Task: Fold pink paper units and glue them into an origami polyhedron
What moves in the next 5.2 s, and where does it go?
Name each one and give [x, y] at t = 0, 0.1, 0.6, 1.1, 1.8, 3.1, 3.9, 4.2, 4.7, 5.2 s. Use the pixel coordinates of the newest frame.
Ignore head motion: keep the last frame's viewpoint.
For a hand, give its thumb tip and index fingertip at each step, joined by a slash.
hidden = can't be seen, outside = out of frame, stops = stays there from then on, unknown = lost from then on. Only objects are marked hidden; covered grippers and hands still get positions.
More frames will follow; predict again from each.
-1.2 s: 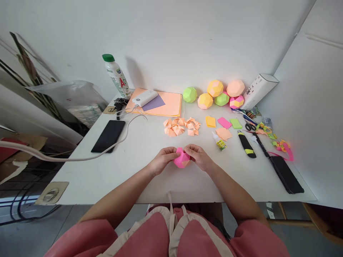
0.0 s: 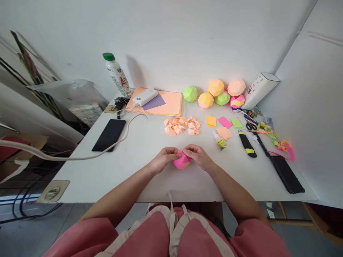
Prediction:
pink and peach origami polyhedron: [182, 161] [182, 161] [182, 160] [181, 158] [180, 156] [182, 151] [180, 156] [181, 157] [184, 158] [184, 159]
left hand: [182, 155]/[180, 158] [183, 156]/[179, 159] [183, 153]/[179, 156] [180, 151]/[177, 154] [178, 146]/[175, 152] [177, 145]/[181, 149] [179, 147]/[177, 152] [180, 149]/[178, 154] [182, 151]/[180, 155] [182, 152]/[181, 156]
right hand: [184, 150]/[184, 154] [183, 151]/[184, 155] [183, 152]/[184, 156] [186, 147]/[185, 154] [186, 147]/[185, 153] [190, 143]/[190, 150] [185, 149]/[185, 154] [188, 142]/[187, 140] [189, 142]/[188, 136] [187, 145]/[187, 136]

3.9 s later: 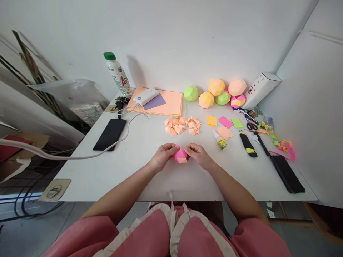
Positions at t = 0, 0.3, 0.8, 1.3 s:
right hand: [185, 148]/[185, 154] [189, 142]/[188, 139] [189, 142]/[189, 135] [187, 144]/[188, 135]

